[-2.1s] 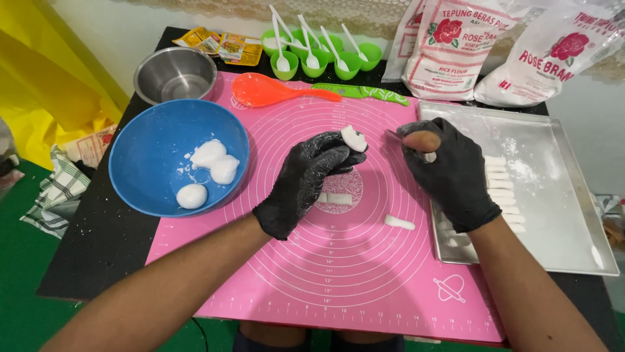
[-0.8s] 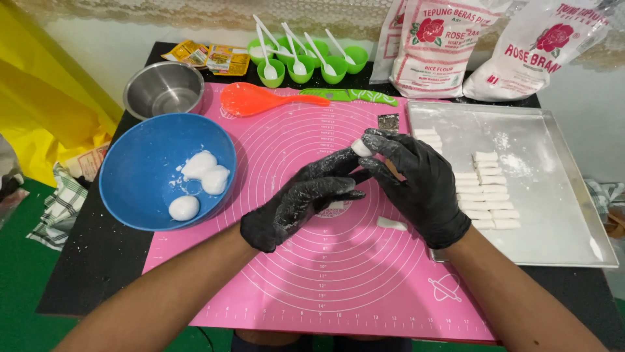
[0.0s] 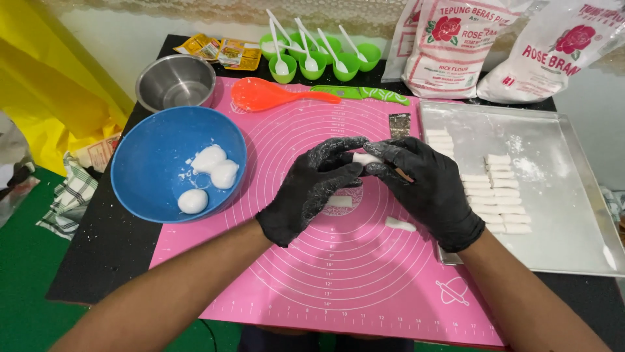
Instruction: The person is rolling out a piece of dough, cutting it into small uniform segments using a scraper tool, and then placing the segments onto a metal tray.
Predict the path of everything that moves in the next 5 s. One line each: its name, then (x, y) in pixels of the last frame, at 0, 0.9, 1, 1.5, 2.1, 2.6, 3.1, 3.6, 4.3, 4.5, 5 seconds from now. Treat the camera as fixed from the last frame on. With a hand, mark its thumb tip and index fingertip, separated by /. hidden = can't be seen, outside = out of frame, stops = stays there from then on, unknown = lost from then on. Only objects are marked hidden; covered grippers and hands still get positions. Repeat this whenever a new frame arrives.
left hand: (368, 163)/(364, 143) (368, 159)/(364, 145) (355, 146)/(365, 139) (361, 146)/(363, 144) (362, 150)/(359, 142) (365, 156)/(359, 145) (361, 146)/(359, 135) (364, 158)/(358, 137) (361, 153)/(354, 132) (364, 157)/(359, 142) (366, 159)/(363, 146)

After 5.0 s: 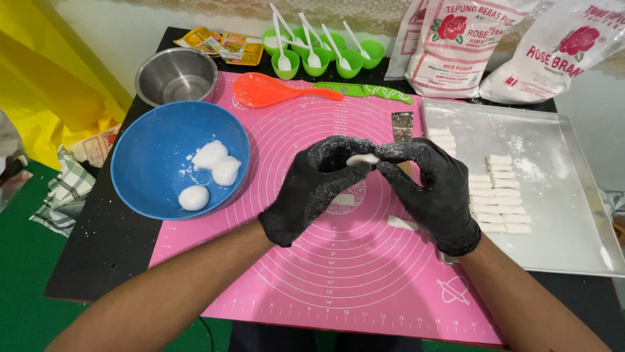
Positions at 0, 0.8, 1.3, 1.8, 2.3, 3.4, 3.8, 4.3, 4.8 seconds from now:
small white dough piece: (362, 158) (361, 155) (365, 165) (366, 165) (364, 156) (374, 154) (372, 155) (369, 161) (373, 163)
left hand: (370, 157)/(366, 144) (368, 151)/(362, 136) (377, 174)/(366, 150) (377, 173)/(368, 143) (370, 164)/(357, 129) (363, 156)/(361, 129) (357, 150)/(359, 118) (359, 145)/(355, 121) (372, 163)/(369, 136)
right hand: (380, 159)/(384, 147) (379, 160)/(387, 146) (377, 163)/(388, 148) (380, 161)/(390, 145) (369, 170)/(385, 145) (374, 166)/(385, 138) (376, 164)/(386, 143) (371, 170)/(377, 149) (364, 173)/(373, 142)

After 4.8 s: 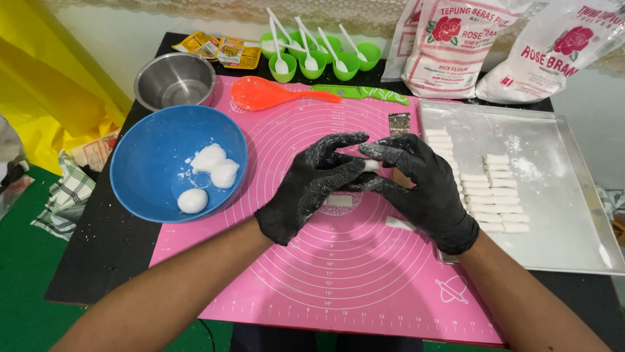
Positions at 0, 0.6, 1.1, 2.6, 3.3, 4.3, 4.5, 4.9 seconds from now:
left hand: (369, 165)/(365, 137) (365, 161)/(365, 139) (364, 161)/(359, 134) (363, 159)/(351, 131) (362, 159)/(352, 130) (357, 154)/(359, 134) (360, 157)/(360, 136) (371, 169)/(367, 140)

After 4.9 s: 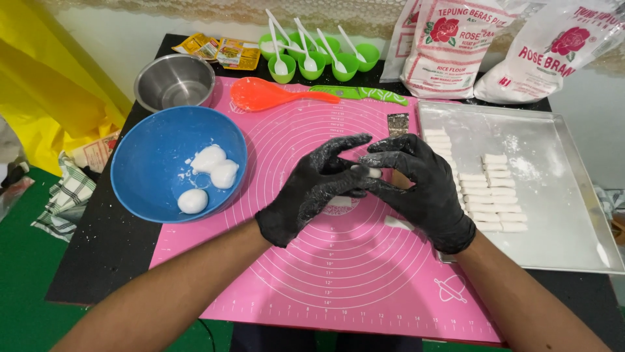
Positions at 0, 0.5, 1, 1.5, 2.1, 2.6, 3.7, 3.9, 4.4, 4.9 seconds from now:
left hand: (370, 169)/(365, 139) (368, 174)/(365, 147) (352, 164)/(366, 135) (354, 163)/(369, 136) (354, 162)/(366, 137) (356, 167)/(363, 134) (347, 153)/(364, 132) (343, 149)/(358, 131) (345, 148)/(363, 133) (352, 148)/(370, 136)

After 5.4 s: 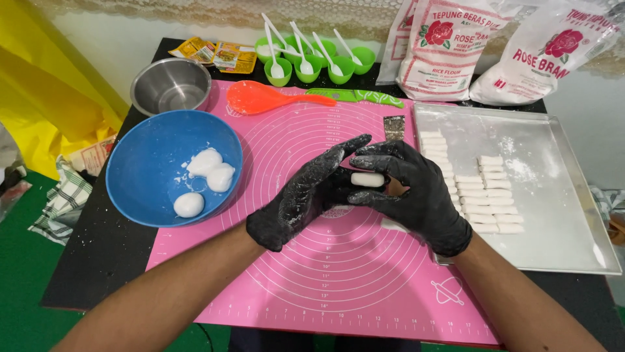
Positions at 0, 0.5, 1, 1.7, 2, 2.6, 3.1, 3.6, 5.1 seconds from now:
small white dough piece: (367, 179) (361, 170) (361, 171) (361, 173) (361, 173) (369, 178) (369, 177) (364, 172) (474, 135)
left hand: (342, 147)/(366, 137) (335, 145)/(357, 134) (336, 146)/(357, 135) (332, 148)/(356, 133) (333, 144)/(359, 135) (324, 136)/(368, 135) (326, 133)/(367, 132) (317, 137)/(358, 130) (327, 143)/(356, 126)
right hand: (349, 196)/(356, 158) (356, 185)/(362, 156) (359, 180)/(366, 153) (358, 182)/(365, 153) (356, 184)/(364, 152) (359, 185)/(365, 157) (351, 196)/(359, 159) (350, 189)/(356, 156) (464, 145)/(462, 125)

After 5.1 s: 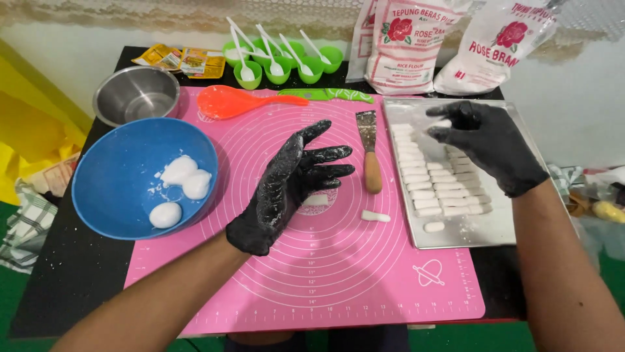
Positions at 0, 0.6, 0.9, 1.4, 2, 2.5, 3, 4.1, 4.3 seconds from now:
small white dough piece: (439, 124) (435, 151) (434, 154) (435, 156) stops
right hand: (431, 134)/(428, 115) (431, 158)/(426, 153) (440, 155)/(430, 150) (442, 164)/(432, 151) (444, 161)/(433, 152) (448, 161)/(436, 151) (450, 159)/(438, 152) (448, 161)/(433, 154) (447, 158)/(432, 153)

